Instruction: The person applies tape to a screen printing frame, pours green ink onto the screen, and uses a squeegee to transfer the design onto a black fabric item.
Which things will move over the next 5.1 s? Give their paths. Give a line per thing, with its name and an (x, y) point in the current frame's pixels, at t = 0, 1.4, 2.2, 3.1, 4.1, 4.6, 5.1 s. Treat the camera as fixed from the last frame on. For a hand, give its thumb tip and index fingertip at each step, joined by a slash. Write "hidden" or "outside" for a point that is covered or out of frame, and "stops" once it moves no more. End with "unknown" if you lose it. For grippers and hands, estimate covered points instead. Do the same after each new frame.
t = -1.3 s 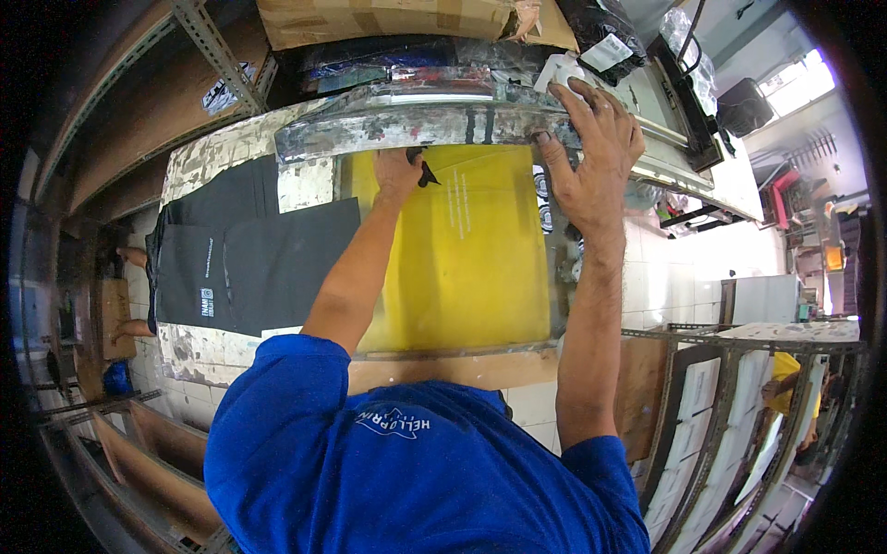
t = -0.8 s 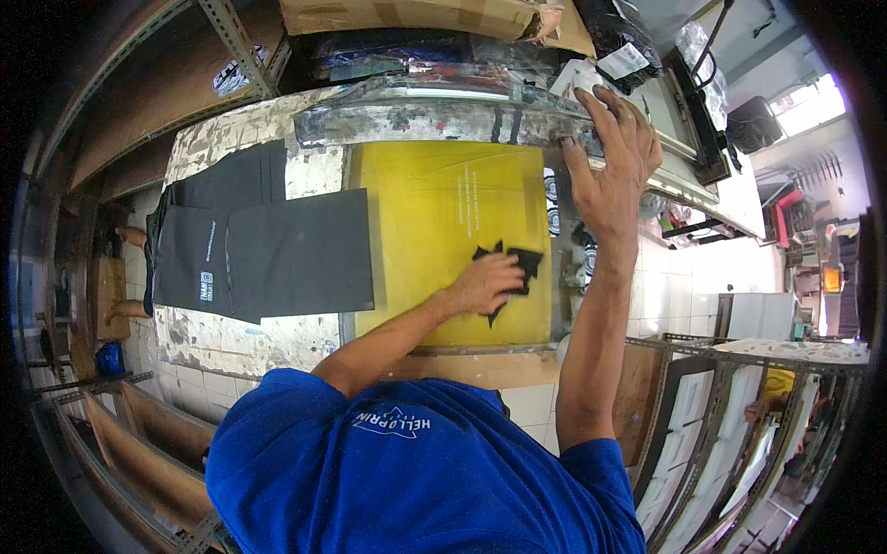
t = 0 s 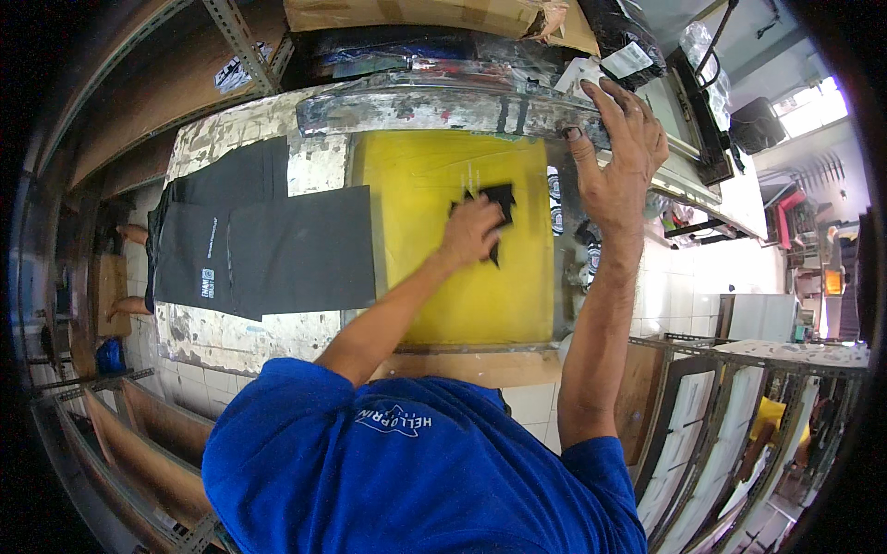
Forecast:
crumpled black rag: (488, 215) (498, 229) (520, 322) (504, 330) stops
flat black fabric bag: (301, 251) (301, 251) (301, 251) (301, 251) (301, 251) (301, 251) (322, 250)
ink-stained screen printing frame: (460, 108) (459, 115) (455, 110) hidden (456, 103) (456, 97) (457, 88)
left hand: (497, 237)/(498, 217) (496, 256)/(503, 235) (512, 351)/(531, 326) (478, 250)/(474, 214) (505, 271)/(498, 228) (423, 296)/(416, 263) (392, 281)/(377, 249)

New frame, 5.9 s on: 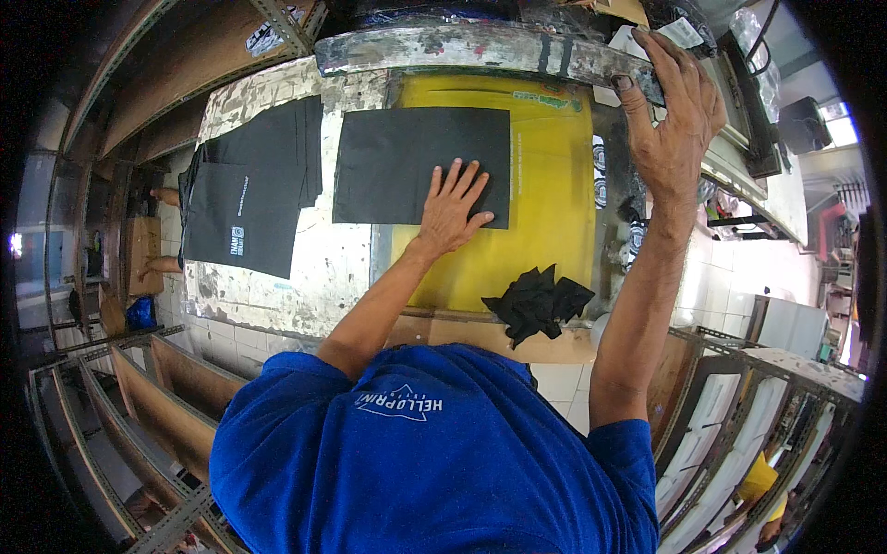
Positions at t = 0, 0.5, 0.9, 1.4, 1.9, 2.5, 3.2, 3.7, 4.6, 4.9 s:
left hand: (490, 213)/(482, 175) (459, 221)/(444, 191) unknown

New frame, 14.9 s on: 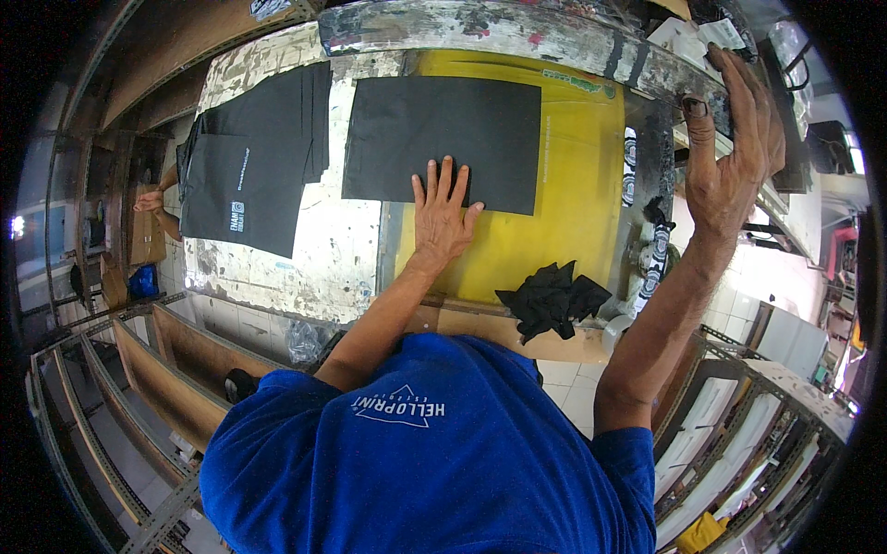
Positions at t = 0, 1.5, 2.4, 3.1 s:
ink-stained screen printing frame: (541, 29) (559, 74) (571, 74) (580, 51)
right hand: (690, 104)/(712, 55) (658, 325)/(673, 318) (634, 282)/(651, 275) (656, 294)/(661, 273)

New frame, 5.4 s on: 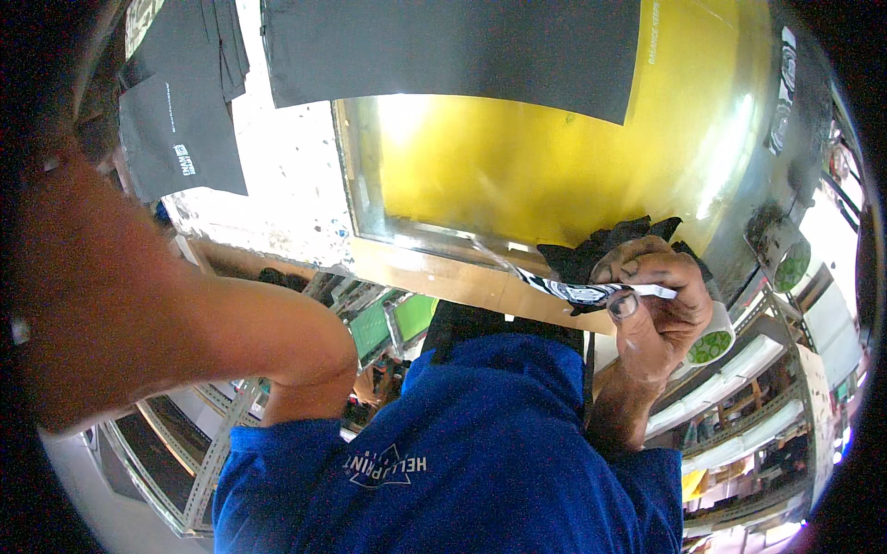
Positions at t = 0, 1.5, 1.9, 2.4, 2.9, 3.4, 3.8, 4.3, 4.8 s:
black-and-white sticker tape strip: (582, 292) (519, 119) stops
right hand: (610, 304)/(627, 273) (605, 140)/(651, 134) (604, 139)/(653, 139) (602, 139)/(653, 139) (603, 138)/(655, 138) (602, 139)/(656, 141) (602, 139)/(652, 141) (595, 132)/(662, 139) (596, 147)/(640, 109)

